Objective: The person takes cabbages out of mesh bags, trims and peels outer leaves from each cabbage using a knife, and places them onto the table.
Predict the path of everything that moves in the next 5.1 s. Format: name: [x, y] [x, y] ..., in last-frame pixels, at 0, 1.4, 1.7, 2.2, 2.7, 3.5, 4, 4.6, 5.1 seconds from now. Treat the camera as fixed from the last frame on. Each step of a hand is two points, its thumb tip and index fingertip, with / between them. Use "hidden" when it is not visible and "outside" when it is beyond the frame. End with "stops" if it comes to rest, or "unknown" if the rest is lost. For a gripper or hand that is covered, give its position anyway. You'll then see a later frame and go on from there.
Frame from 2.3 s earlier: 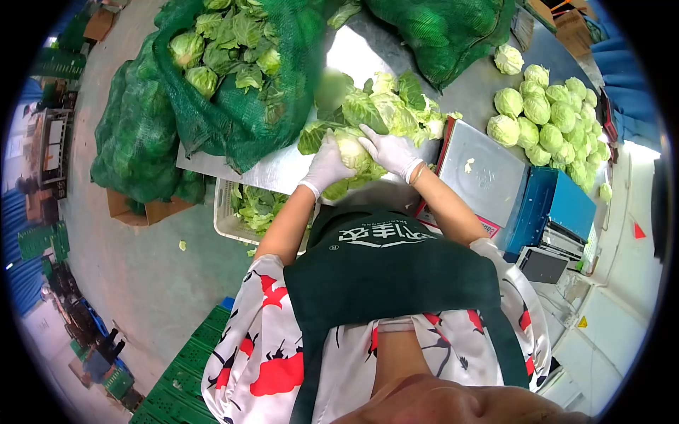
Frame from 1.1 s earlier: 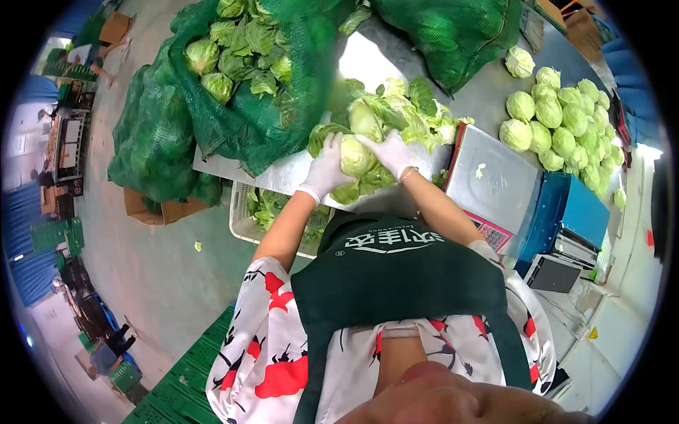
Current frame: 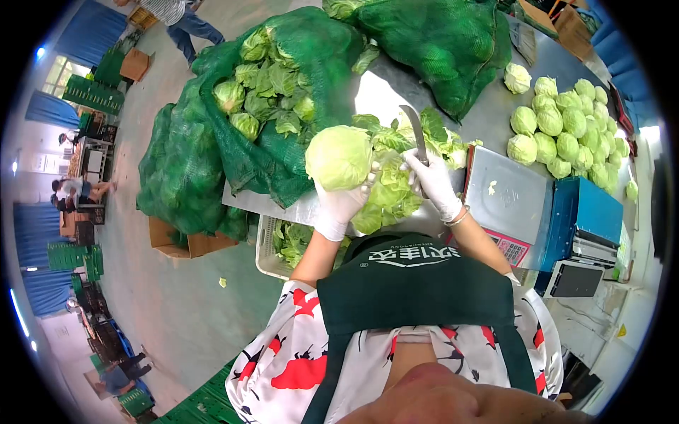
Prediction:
curved knife with wooden handle: [417, 136] [509, 78] [502, 98] [405, 143] [393, 157] [370, 184] [405, 185] [386, 179] [397, 175]
pale green cabbage: [338, 158] [502, 91] stops
pile of loose cabbage leaves: [390, 170] [390, 170] [390, 169] [385, 174] [309, 237] [286, 245] stops
left hand: [319, 158]/[359, 147] [375, 236]/[359, 196] [390, 211]/[398, 184] [394, 207]/[404, 189] [301, 270]/[292, 254] [286, 161]/[279, 143] [219, 168]/[201, 158] [315, 55]/[280, 31] [314, 64]/[287, 42]
right hand: [405, 157]/[403, 163] [496, 88]/[519, 85] [491, 102]/[504, 97] [398, 159]/[403, 135] [299, 246]/[299, 218] [365, 202]/[367, 198] [402, 199]/[402, 200] [384, 197]/[387, 196] [398, 191]/[399, 192]

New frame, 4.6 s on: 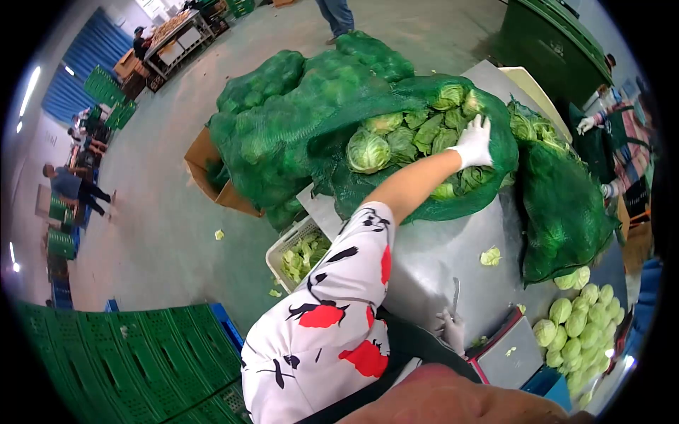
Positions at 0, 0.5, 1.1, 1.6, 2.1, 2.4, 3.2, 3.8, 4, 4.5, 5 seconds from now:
curved knife with wooden handle: [455, 299] [461, 298] [472, 309] [470, 293] [480, 292] [463, 310] [467, 294] [470, 309] [480, 309] [470, 285] [460, 285]
green cabbage: [474, 148] [468, 150] [458, 204] [445, 298] [456, 285] [457, 286] [458, 286] [431, 276] [439, 282] [451, 290] [456, 288]
left hand: [493, 165]/[484, 115] [488, 174]/[481, 130] [444, 204]/[453, 188] [443, 307]/[435, 282] [451, 309]/[448, 269] [452, 307]/[451, 265] [448, 307]/[456, 269] [430, 291]/[426, 264] [437, 297]/[435, 267] [439, 301]/[463, 284] [450, 304]/[454, 266]
right hand: [445, 312]/[444, 310] [454, 311]/[451, 310] [463, 320]/[457, 321] [456, 300]/[452, 303] [470, 304]/[466, 300] [461, 316]/[463, 312] [467, 307]/[468, 303] [464, 317]/[471, 311] [476, 303]/[478, 300] [461, 293]/[457, 293] [459, 298]/[471, 292]

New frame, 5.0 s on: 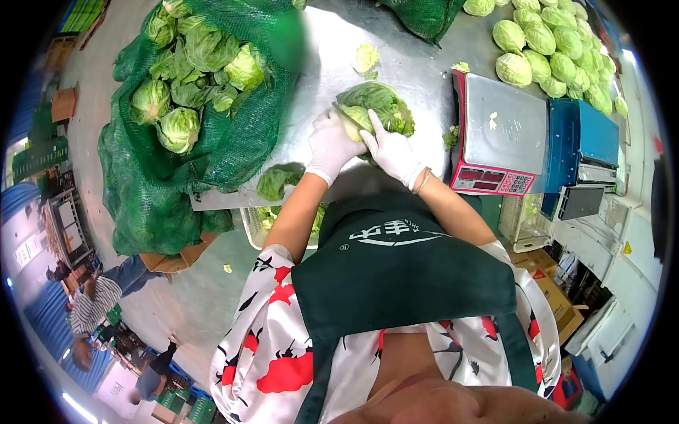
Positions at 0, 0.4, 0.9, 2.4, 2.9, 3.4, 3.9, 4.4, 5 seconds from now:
curved knife with wooden handle: [352, 121] hidden hidden [349, 136] [345, 132] [393, 89] [378, 120] [397, 95] [366, 115]
green cabbage: [354, 125] [359, 125] [335, 167] [354, 148] [352, 152] [314, 151] [349, 150] [343, 137] [351, 135]
left hand: [367, 144]/[329, 111] [369, 146]/[336, 110] [341, 164]/[295, 160] [364, 170]/[336, 128] [368, 176]/[330, 135] [280, 145]/[324, 134] [340, 182]/[331, 129] [343, 148]/[329, 117] [366, 152]/[333, 123]
right hand: [362, 134]/[375, 112] [372, 118]/[378, 101] [344, 145]/[361, 116] [365, 151]/[367, 125] [362, 148]/[362, 136] [392, 110]/[399, 100] [380, 124]/[366, 128] [399, 112]/[386, 113] [374, 140]/[378, 122]

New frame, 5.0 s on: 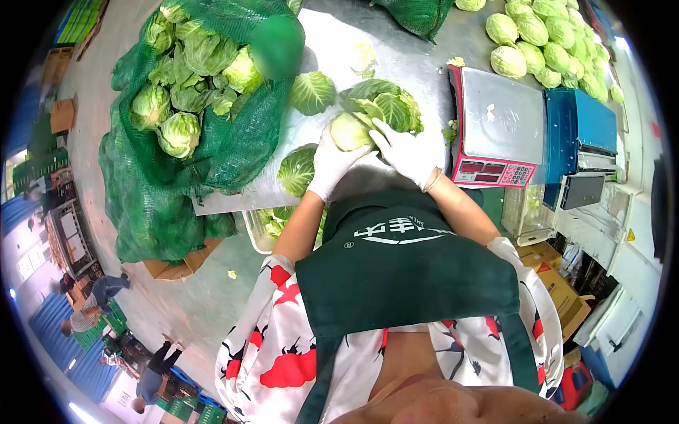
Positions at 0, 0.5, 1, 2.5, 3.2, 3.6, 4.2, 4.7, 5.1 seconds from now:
curved knife with wooden handle: [366, 111] [345, 127] hidden hidden [495, 63] [441, 90] [404, 95] [390, 113] [400, 125]
green cabbage: [351, 132] [355, 127] [335, 141] [482, 34] stops
green cabbage: [178, 135] [178, 135] [178, 135] [178, 135] [181, 133] [192, 130] [363, 118] [375, 116] [376, 111]
left hand: [367, 149]/[333, 122] [373, 147]/[351, 122] [329, 154]/[324, 125] [351, 123]/[346, 111] [182, 122]/[158, 151] [171, 150]/[187, 129] [368, 166]/[322, 137] [378, 144]/[350, 88] [379, 137]/[355, 97]
right hand: [374, 136]/[377, 119] [361, 138]/[364, 108] [407, 101]/[405, 92] [470, 32]/[491, 31] [486, 75]/[481, 79] [444, 90]/[441, 98] [398, 113]/[395, 110] [398, 135]/[403, 125] [397, 134]/[405, 131]

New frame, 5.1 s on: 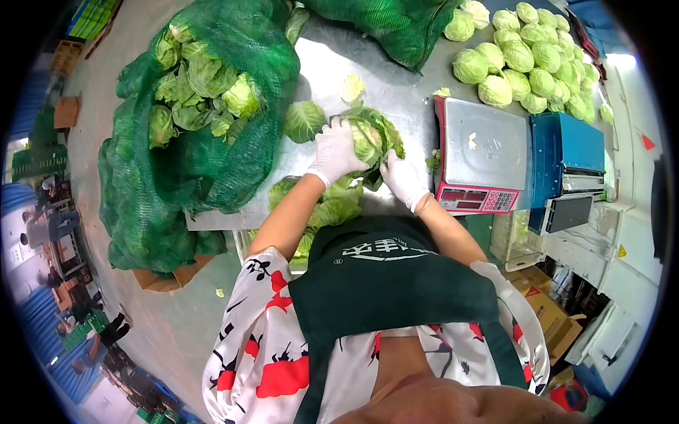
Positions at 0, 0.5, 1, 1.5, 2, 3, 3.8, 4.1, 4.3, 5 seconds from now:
curved knife with wooden handle: [384, 155] [368, 150] [351, 145] [333, 140] hidden hidden [340, 140] [330, 147] [353, 123] [356, 118]
green cabbage: [361, 141] [360, 142] [329, 159] [328, 147] [316, 154] [330, 163] [325, 160] [327, 160] [335, 165] [297, 165]
left hand: [363, 166]/[342, 127] [361, 171]/[341, 125] [342, 178]/[298, 145] [348, 168]/[310, 132] [313, 178]/[277, 145] [341, 188]/[310, 151] [344, 181]/[305, 147] [346, 180]/[308, 147] [341, 191]/[308, 149] [279, 177]/[282, 163]
right hand: [381, 163]/[389, 160] [391, 151]/[397, 146] [385, 156]/[392, 152] [344, 150]/[349, 128] [353, 140]/[350, 132] [361, 133]/[363, 115] [348, 150]/[351, 128] [340, 154]/[338, 134] [358, 131]/[357, 123] [375, 145]/[374, 135]

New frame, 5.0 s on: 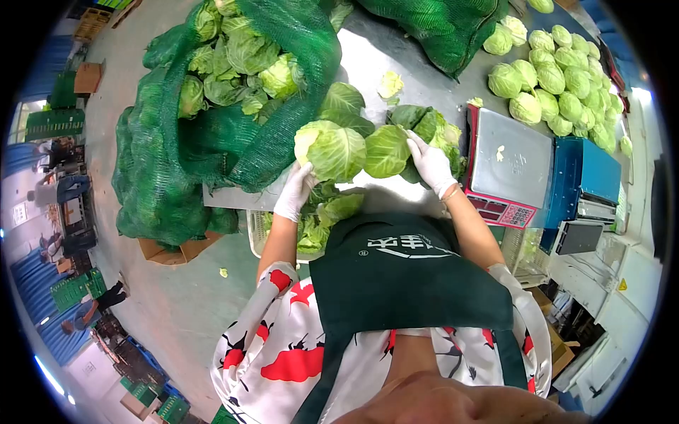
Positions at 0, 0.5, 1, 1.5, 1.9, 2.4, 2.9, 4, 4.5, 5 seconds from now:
curved knife with wooden handle: [396, 114] [402, 110] [394, 116] [402, 161] [372, 143] [408, 114] [420, 105] [380, 123] [375, 120] [415, 110]
green cabbage: [331, 152] [332, 138] [355, 135] [362, 142] [371, 146] [379, 146] [337, 143] [355, 155] [351, 161] [352, 170]
left hand: [310, 162]/[313, 148] [297, 155]/[329, 129] [349, 165]/[338, 124] [370, 171]/[333, 121] [382, 169]/[352, 129] [384, 168]/[356, 129] [352, 170]/[307, 131] [348, 166]/[338, 135] [350, 178]/[331, 138] [352, 196]/[332, 137]
right hand: [409, 143]/[408, 134] [392, 139]/[389, 130] [386, 150]/[379, 135] [393, 140]/[387, 152] [381, 155]/[390, 135] [411, 126]/[414, 129] [424, 122]/[428, 117] [371, 168]/[394, 121] [368, 162]/[388, 120] [412, 135]/[419, 122]

